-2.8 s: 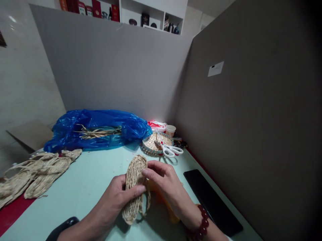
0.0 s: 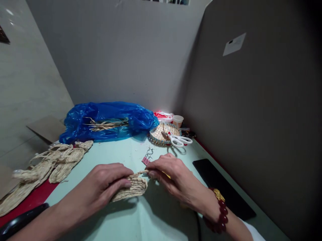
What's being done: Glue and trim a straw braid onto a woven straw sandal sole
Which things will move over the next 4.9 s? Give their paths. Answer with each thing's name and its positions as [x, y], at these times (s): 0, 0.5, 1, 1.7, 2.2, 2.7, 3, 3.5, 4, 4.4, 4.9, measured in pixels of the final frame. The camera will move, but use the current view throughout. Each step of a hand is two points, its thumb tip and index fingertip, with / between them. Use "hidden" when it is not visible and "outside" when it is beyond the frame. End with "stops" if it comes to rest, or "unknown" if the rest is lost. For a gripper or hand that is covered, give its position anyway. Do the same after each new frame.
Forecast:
woven straw sole with braid tail: [129, 187] [121, 182] [124, 179] [126, 169] [134, 178] [136, 181] [137, 184] [136, 187] [131, 218] [120, 207] [119, 196]
left hand: [134, 179]/[138, 180] [127, 172]/[137, 167] [125, 170]/[134, 163] [129, 159]/[130, 151] [136, 164]/[134, 154] [138, 168]/[134, 156] [140, 172]/[135, 158] [132, 171]/[133, 160] [138, 178]/[137, 185] [121, 171]/[116, 175] [118, 166]/[115, 170]
right hand: [150, 172]/[145, 173] [154, 169]/[145, 168] [154, 168]/[146, 163] [146, 177]/[141, 171] [139, 172]/[144, 179] [138, 172]/[146, 179] [138, 172]/[148, 178] [143, 177]/[147, 180] [136, 193]/[136, 203] [133, 195]/[127, 200] [136, 194]/[123, 187]

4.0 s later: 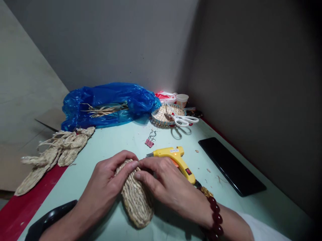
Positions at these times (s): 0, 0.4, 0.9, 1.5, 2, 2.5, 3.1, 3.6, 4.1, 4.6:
woven straw sole with braid tail: [135, 195] [123, 186] [122, 176] [126, 182] [127, 185] [131, 192] [130, 190] [131, 176] [133, 180] [133, 184]
left hand: [140, 159]/[140, 166] [120, 153]/[117, 158] [118, 149]/[116, 152] [130, 163]/[131, 170] [130, 170]/[137, 168] [138, 169]/[145, 166] [131, 171]/[140, 166] [122, 155]/[128, 160] [135, 168]/[143, 168] [134, 168]/[137, 179]
right hand: [139, 173]/[139, 182] [135, 175]/[130, 180] [138, 173]/[125, 168] [141, 169]/[134, 158] [140, 170]/[133, 161] [138, 171]/[131, 164] [139, 165]/[136, 169] [146, 155]/[143, 159] [145, 158]/[140, 162] [146, 149]/[140, 155]

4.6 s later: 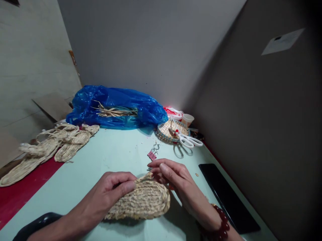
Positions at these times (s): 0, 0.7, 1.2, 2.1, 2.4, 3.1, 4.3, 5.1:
woven straw sole with braid tail: [139, 200] [141, 205] [124, 203] [125, 188] [124, 189] [126, 184] [127, 185] [129, 185]
white-handled scissors: [185, 139] [185, 139] [185, 139] [182, 136] [204, 146] [169, 168] [154, 170] [152, 170]
left hand: [141, 182]/[140, 194] [140, 177]/[136, 192] [139, 176]/[138, 193] [135, 151]/[137, 157] [134, 150]/[135, 159] [134, 152]/[136, 161] [134, 163]/[133, 171] [135, 165]/[136, 171]
right hand: [159, 166]/[149, 170] [149, 172]/[151, 185] [153, 165]/[151, 176] [185, 143]/[186, 139] [209, 150]/[207, 143] [171, 184]/[170, 168] [164, 185]/[156, 179] [159, 186]/[153, 181]

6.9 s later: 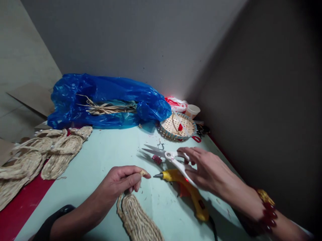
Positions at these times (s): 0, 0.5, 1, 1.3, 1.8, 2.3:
woven straw sole with braid tail: [138, 220] [137, 220] [142, 232] [142, 239] outside [147, 223]
white-handled scissors: [174, 159] [187, 138] [191, 134] [188, 131] [202, 145] [202, 145]
left hand: [143, 173]/[149, 178] [142, 173]/[146, 181] [146, 176]/[151, 166] [134, 179]/[135, 158] [123, 214]/[117, 208] [124, 202]/[119, 181]
right hand: [188, 168]/[178, 160] [195, 146]/[191, 136] [191, 139]/[193, 135] [188, 135]/[190, 130] outside/[172, 218] outside/[152, 226]

